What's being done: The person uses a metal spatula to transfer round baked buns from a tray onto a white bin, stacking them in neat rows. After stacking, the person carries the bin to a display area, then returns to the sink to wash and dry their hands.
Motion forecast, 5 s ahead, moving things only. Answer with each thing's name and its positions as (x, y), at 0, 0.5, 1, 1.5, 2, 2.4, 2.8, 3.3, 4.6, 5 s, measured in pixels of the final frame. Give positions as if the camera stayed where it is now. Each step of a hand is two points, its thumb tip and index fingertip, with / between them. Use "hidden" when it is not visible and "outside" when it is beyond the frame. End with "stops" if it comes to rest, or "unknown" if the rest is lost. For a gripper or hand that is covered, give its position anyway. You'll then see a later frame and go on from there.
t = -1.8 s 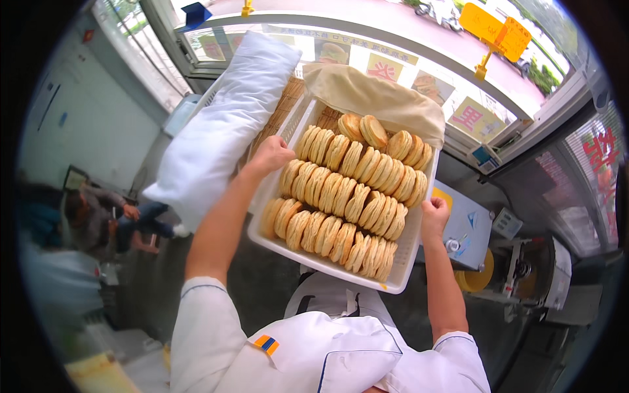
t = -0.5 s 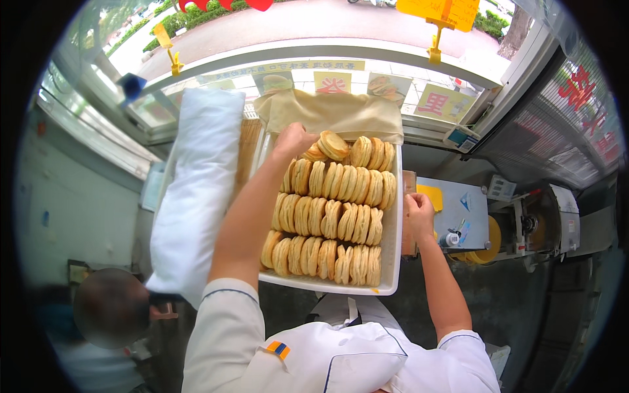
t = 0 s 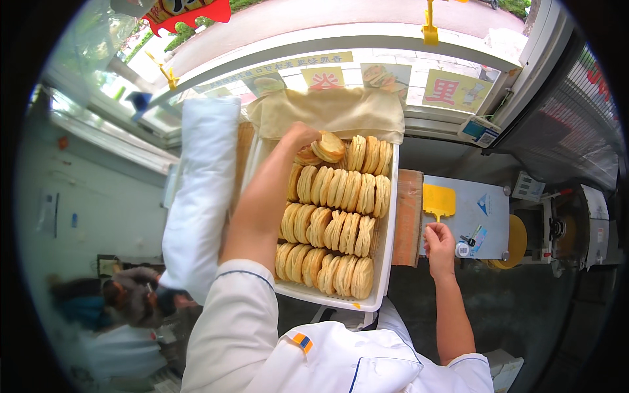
round baked bun: (329, 147) (333, 149) (338, 152) (339, 154) (341, 155) (342, 149) stops
round baked bun: (308, 155) (308, 155) (308, 155) (308, 155) (308, 155) (308, 155) (308, 150) (318, 148) (286, 140) (320, 153)
left hand: (320, 138)/(310, 143) (333, 137)/(324, 139) (347, 139)/(340, 139) (344, 146)/(334, 146) (348, 143)/(338, 144) (319, 130)/(312, 134) (297, 146)/(292, 150) (311, 140)/(304, 143) (283, 141)/(275, 134) (308, 139)/(316, 141)
right hand: (427, 228)/(426, 227) (431, 232)/(431, 231) (423, 234)/(422, 234) (421, 235)/(420, 235) (423, 238)/(422, 239) stops

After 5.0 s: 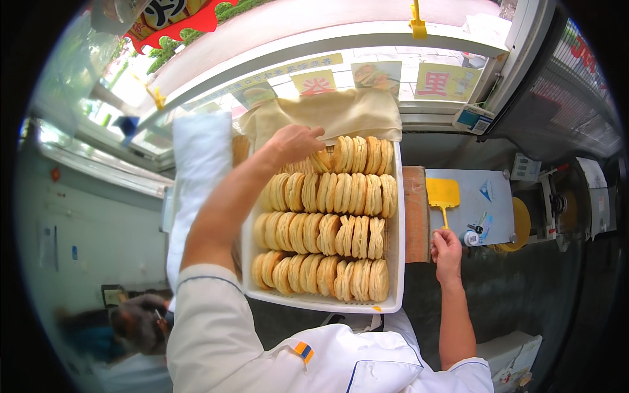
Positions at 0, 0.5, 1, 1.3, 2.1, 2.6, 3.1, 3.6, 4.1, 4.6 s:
round baked bun: (320, 160) (328, 155) (328, 155) (331, 156) (338, 154) (336, 154) (326, 154) (326, 154) hidden hidden
left hand: (306, 147)/(314, 148) (319, 145)/(331, 142) (340, 154)/(327, 129) (345, 165)/(339, 132) (348, 160)/(345, 135) (346, 159)/(341, 129) (281, 167)/(276, 139) (308, 303)/(305, 287) (436, 348)/(441, 337) (521, 276)/(515, 273)
right hand: (436, 233)/(434, 234) (435, 235)/(433, 237) (384, 151)/(381, 142) (375, 150)/(373, 139) (374, 170)/(365, 139) (372, 167)/(360, 129) (391, 176)/(394, 145) (456, 291)/(435, 258) (531, 358)/(516, 327) (550, 342)/(539, 333)

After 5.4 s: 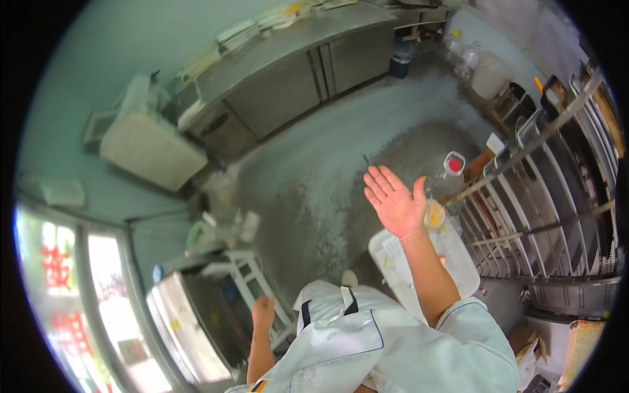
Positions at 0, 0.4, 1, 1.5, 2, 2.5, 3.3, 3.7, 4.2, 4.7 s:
left hand: (272, 298)/(269, 300) (270, 240)/(267, 248) (350, 71)/(347, 74) (410, 48)/(406, 50) (451, 5)/(450, 7) outside (419, 15)/(422, 18) (420, 10)/(421, 13) (421, 4)/(422, 10) (419, 17)/(421, 20)
right hand: (423, 178)/(382, 170) (416, 129)/(404, 132) (450, 74)/(444, 76) (485, 57)/(480, 59) (482, 29)/(479, 32) outside/(450, 3) (423, 13)/(422, 14) (419, 9)/(418, 10) (422, 8)/(420, 13) (421, 16)/(420, 19)

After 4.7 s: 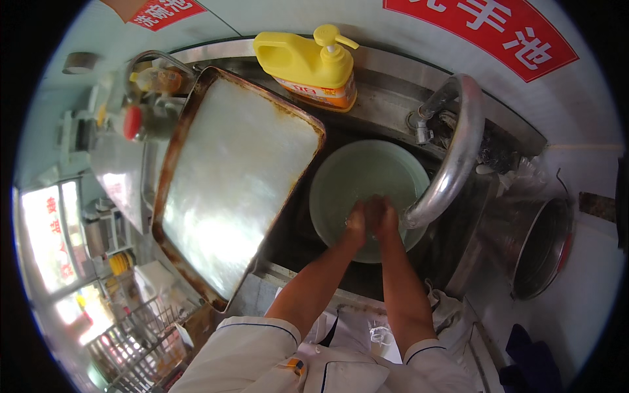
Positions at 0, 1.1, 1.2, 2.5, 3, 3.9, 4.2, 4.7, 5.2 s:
left hand: (356, 202)/(365, 204) (375, 197)/(380, 194) (371, 198)/(376, 195) (381, 194)/(383, 191) (392, 195)/(406, 188) (453, 353)/(461, 325) (480, 369)/(488, 343) outside outside/(534, 378)
right hand: (387, 198)/(376, 196) (378, 199)/(381, 195) (383, 197)/(386, 193) (393, 197)/(378, 190) (413, 208)/(407, 196) (538, 326)/(540, 318) (538, 335)/(537, 324) outside outside

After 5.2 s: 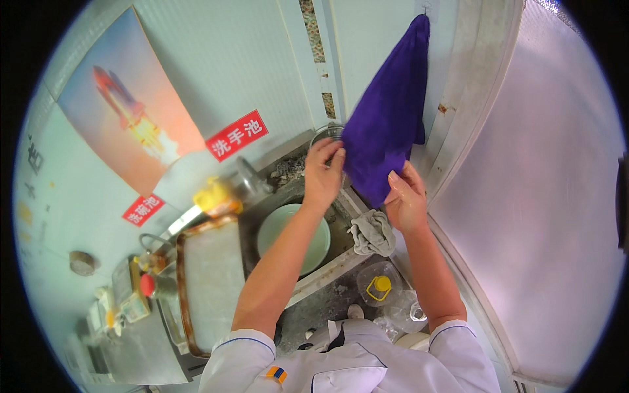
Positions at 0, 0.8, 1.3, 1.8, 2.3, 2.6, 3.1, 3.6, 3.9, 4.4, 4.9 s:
purple hand towel: (387, 123) (385, 117) (403, 102) (400, 114) (407, 125) (402, 103) (402, 102) (397, 106) (395, 99) (403, 109) (410, 103)
left hand: (344, 152)/(344, 147) (343, 139)/(372, 130) (360, 135)/(380, 136) (403, 161)/(400, 130) (326, 94)/(379, 84) (351, 88)/(384, 87) (381, 122)/(384, 102) (383, 124)/(383, 112) (413, 149)/(390, 105) (338, 93)/(373, 97) (361, 112)/(381, 139)
right hand: (393, 174)/(385, 160) (386, 112)/(376, 119) (378, 96)/(382, 91) (403, 124)/(380, 124) (403, 118)/(394, 106) (388, 125)/(378, 111) (390, 120)/(380, 105) (392, 114)/(382, 109) (397, 113)/(386, 107) (376, 134)/(377, 131) (390, 107)/(378, 132)

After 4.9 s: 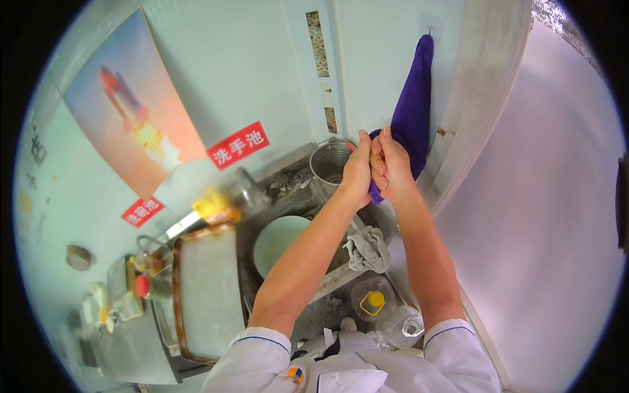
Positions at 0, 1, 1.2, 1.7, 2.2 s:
left hand: (361, 132)/(379, 159) (389, 174)/(376, 163) (335, 301)/(330, 290) outside outside
right hand: (390, 128)/(377, 152) (409, 143)/(408, 141) (400, 177)/(404, 175) (192, 340)/(192, 334) outside

